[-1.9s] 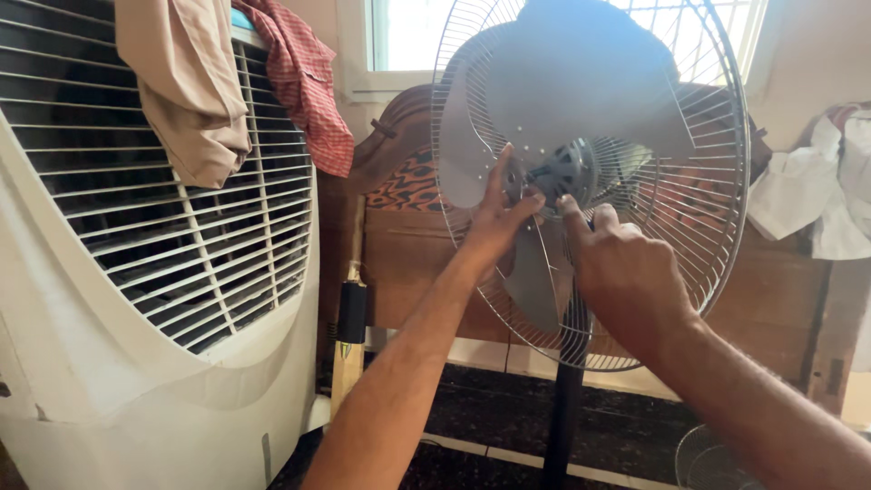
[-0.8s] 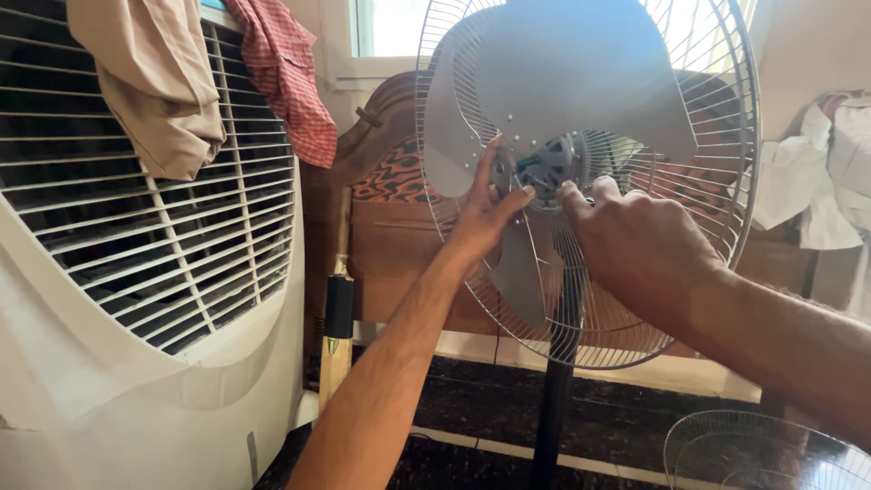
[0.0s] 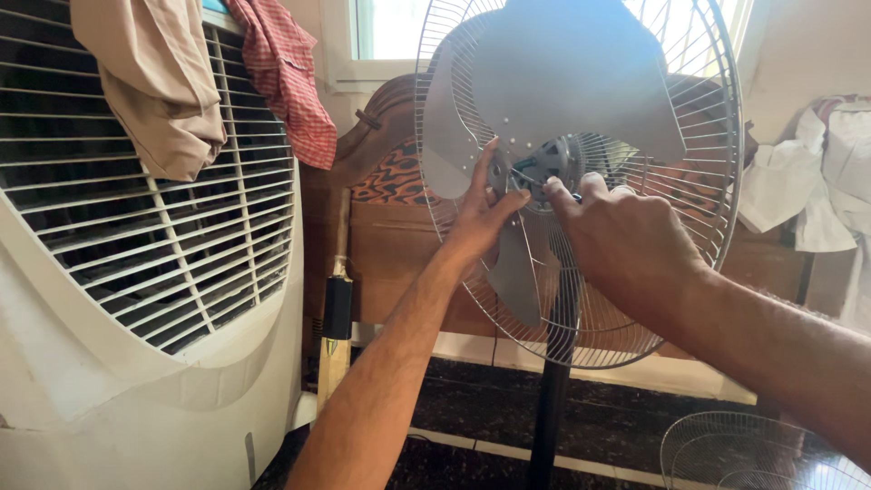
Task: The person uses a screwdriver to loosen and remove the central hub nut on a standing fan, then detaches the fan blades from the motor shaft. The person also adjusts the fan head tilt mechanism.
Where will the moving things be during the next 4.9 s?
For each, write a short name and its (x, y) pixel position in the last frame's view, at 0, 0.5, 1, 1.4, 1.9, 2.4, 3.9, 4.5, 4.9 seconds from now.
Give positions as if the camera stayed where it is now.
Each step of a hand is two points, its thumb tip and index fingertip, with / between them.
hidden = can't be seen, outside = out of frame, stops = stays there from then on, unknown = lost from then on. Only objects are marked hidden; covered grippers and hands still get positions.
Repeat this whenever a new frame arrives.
blue-handled screwdriver: (565, 193) (550, 193) (545, 187) (537, 186) (538, 184) (534, 188) stops
right hand: (593, 223)/(559, 174) (583, 212)/(538, 180) (583, 209)/(532, 177) (566, 214)/(528, 174) (563, 222)/(539, 177) (567, 226)/(533, 176) (560, 217)/(525, 176) (559, 216)/(526, 174) (578, 239)/(522, 180)

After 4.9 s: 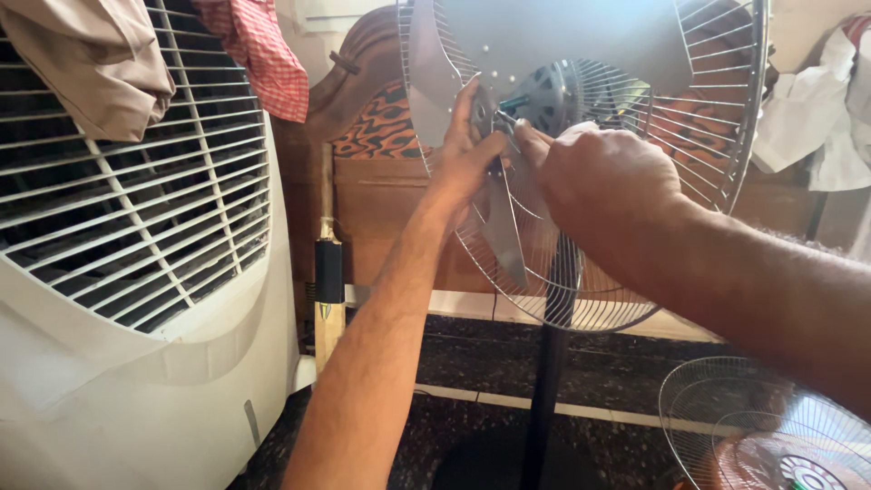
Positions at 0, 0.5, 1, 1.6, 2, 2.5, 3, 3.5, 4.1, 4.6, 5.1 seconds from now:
blue-handled screwdriver: (531, 132) (542, 135) (540, 132) (536, 131) (535, 132) (566, 209) (574, 235) (593, 232) (592, 236) stops
standing fan with grey blades and wire guard: (547, 98) (553, 102) (550, 104) (548, 103) (548, 105) (540, 116) (546, 121) (544, 125) (548, 123) (549, 112) (550, 102)
right hand: (590, 190)/(520, 119) (594, 189)/(531, 118) (581, 177)/(532, 116) (586, 190)/(536, 114) (572, 184)/(537, 117) (594, 256)/(560, 189) (591, 290)/(578, 207) (613, 290)/(595, 206) (610, 292)/(591, 203) stops

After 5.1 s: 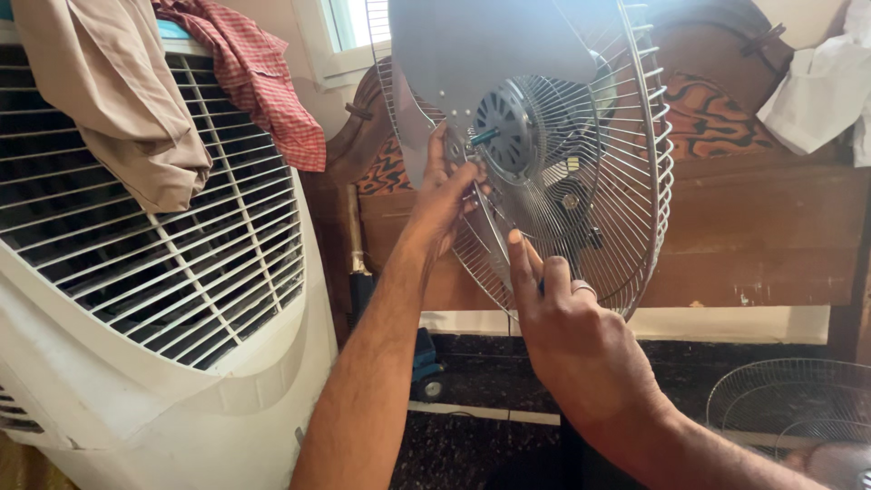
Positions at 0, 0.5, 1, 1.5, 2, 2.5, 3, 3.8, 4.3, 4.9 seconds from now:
blue-handled screwdriver: (524, 252) (528, 216) (515, 179) (512, 166) (517, 164) (506, 166) (514, 173) (487, 176) stops
right hand: (549, 305)/(521, 228) (557, 264)/(525, 202) (555, 219)/(534, 174) (557, 204)/(508, 154) (564, 201)/(515, 151) (555, 201)/(492, 147) (565, 198)/(502, 154) (538, 197)/(473, 164) (537, 211)/(474, 165) (539, 219)/(476, 162)

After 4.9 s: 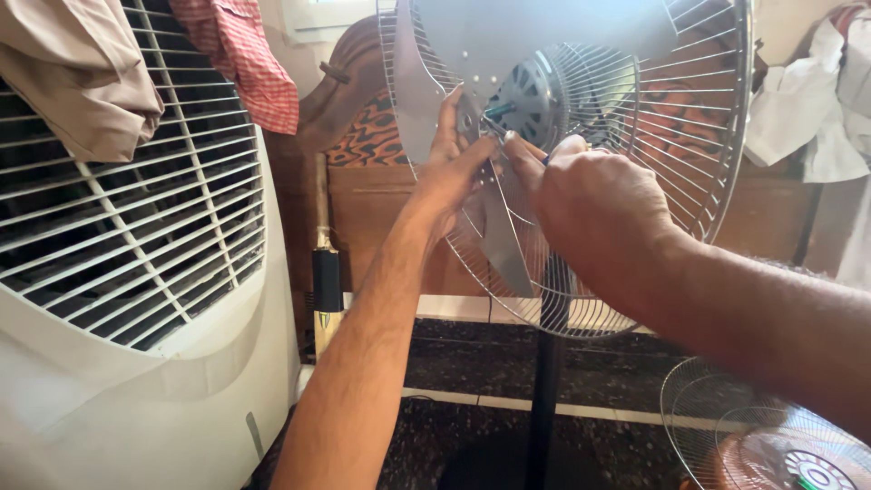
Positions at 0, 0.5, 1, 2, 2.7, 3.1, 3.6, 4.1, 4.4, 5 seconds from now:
blue-handled screwdriver: (525, 147) (515, 124) (515, 122) (520, 124) (512, 128) stops
right hand: (578, 203)/(513, 133) (550, 142)/(517, 122) (552, 143)/(519, 128) (583, 146)/(508, 114) (561, 163)/(506, 127) (560, 169)/(512, 127) (567, 166)/(518, 127) (573, 165)/(515, 122) (560, 156)/(513, 121) (559, 162)/(512, 128)

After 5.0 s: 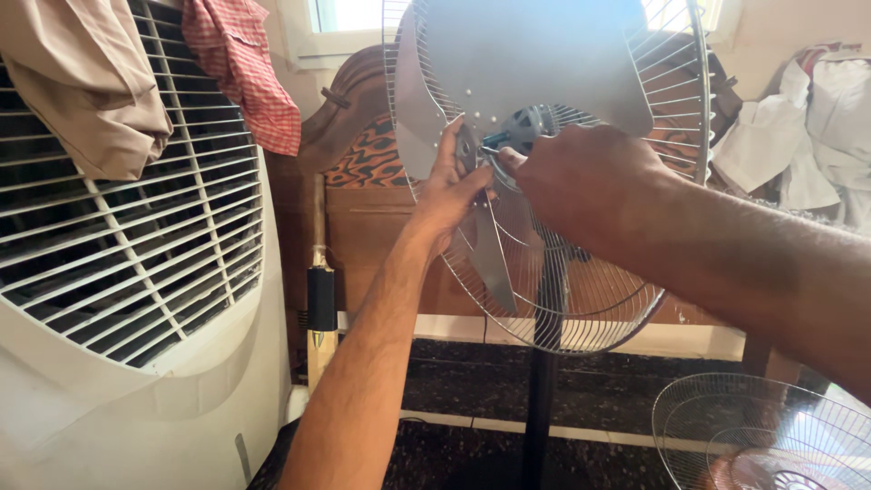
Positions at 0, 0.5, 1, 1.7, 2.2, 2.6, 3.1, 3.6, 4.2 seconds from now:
right hand: (553, 186)/(509, 154) (543, 185)/(508, 153) (537, 190)/(520, 168) (559, 187)/(518, 147) (576, 190)/(517, 146) (567, 185)/(510, 147) (561, 175)/(517, 148) (560, 174)/(513, 149) (560, 173)/(510, 149)

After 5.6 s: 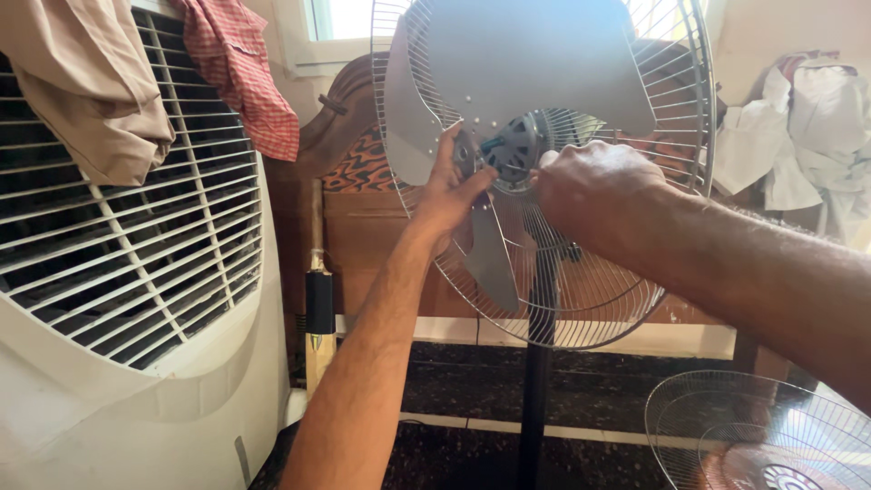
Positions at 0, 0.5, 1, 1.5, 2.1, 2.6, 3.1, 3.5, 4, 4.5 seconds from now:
blue-handled screwdriver: (533, 173) (547, 187) (560, 179) (557, 166) (564, 207) (698, 236) (655, 285) (601, 256) (570, 258) (542, 250)
standing fan with grey blades and wire guard: (520, 148) (520, 145) (530, 142) (535, 149) (538, 141) (526, 147) (507, 144) (497, 141) (484, 141) (473, 146)
left hand: (493, 174)/(460, 123) (490, 173)/(452, 117) (466, 215)/(449, 190) (508, 298)/(484, 265) (618, 406)/(641, 378) (613, 365)/(564, 300) (579, 287)/(519, 259) (551, 289)/(535, 274) (545, 285)/(537, 274) (542, 285)/(533, 267)
right hand: (562, 202)/(570, 199) (579, 223)/(583, 194) (586, 215)/(589, 193) (592, 222)/(558, 153) (612, 254)/(562, 193) (671, 264)/(705, 211) (640, 279)/(653, 246) (560, 257)/(583, 240) (538, 264)/(556, 237) (515, 266)/(524, 247)

